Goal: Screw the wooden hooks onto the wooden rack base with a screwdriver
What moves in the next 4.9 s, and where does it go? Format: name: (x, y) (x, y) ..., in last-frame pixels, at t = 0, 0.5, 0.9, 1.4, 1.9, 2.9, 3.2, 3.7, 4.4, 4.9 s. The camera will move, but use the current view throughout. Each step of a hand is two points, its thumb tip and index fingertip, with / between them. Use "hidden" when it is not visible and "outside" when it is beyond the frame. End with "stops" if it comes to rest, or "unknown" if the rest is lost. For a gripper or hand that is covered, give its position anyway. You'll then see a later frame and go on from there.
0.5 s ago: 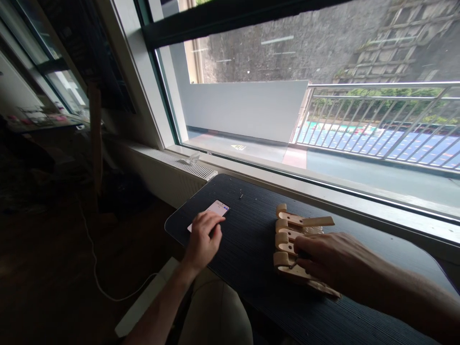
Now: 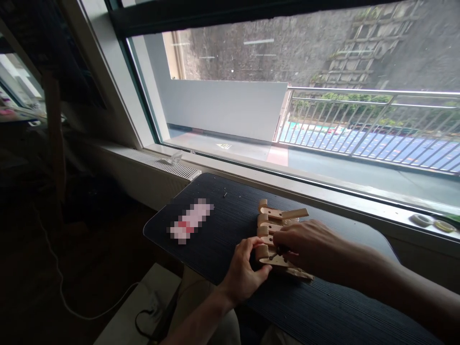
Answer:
small black-handled screwdriver: hidden hidden hidden hidden (287, 228) (298, 224) (298, 224) (293, 220) (291, 222) (293, 230)
wooden rack with folding hooks: (279, 240) (280, 238) (279, 236) (280, 237) (285, 235) (295, 235) (296, 236) (296, 233) (294, 237) (295, 240)
left hand: (267, 267)/(264, 243) (265, 262)/(266, 243) (264, 261)/(266, 243) (264, 262)/(266, 244) (271, 254)/(273, 240) (278, 249)/(278, 238) stops
right hand: (290, 252)/(285, 254) (290, 247)/(281, 252) (285, 246)/(285, 248) (290, 250)/(285, 254) (287, 234)/(280, 225) (292, 231)/(288, 220) (291, 235)/(286, 223) (287, 229)/(286, 216) (291, 215)/(287, 206) (296, 224)/(287, 208)

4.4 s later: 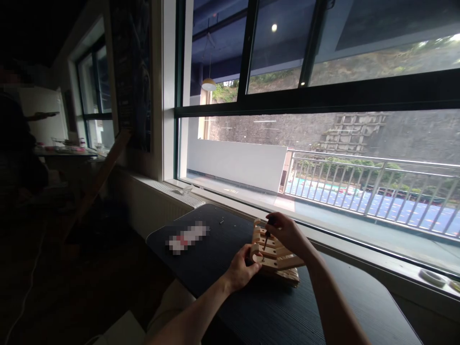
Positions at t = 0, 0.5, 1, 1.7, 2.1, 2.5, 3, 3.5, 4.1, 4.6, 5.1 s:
small black-handled screwdriver: (268, 233) (268, 237) (268, 239) stops
right hand: (267, 225)/(267, 220) (270, 230)/(265, 219) (269, 231)/(265, 222) (271, 236)/(265, 226) (269, 235)/(263, 224) (270, 233)/(264, 225) (271, 230)/(264, 225) stops

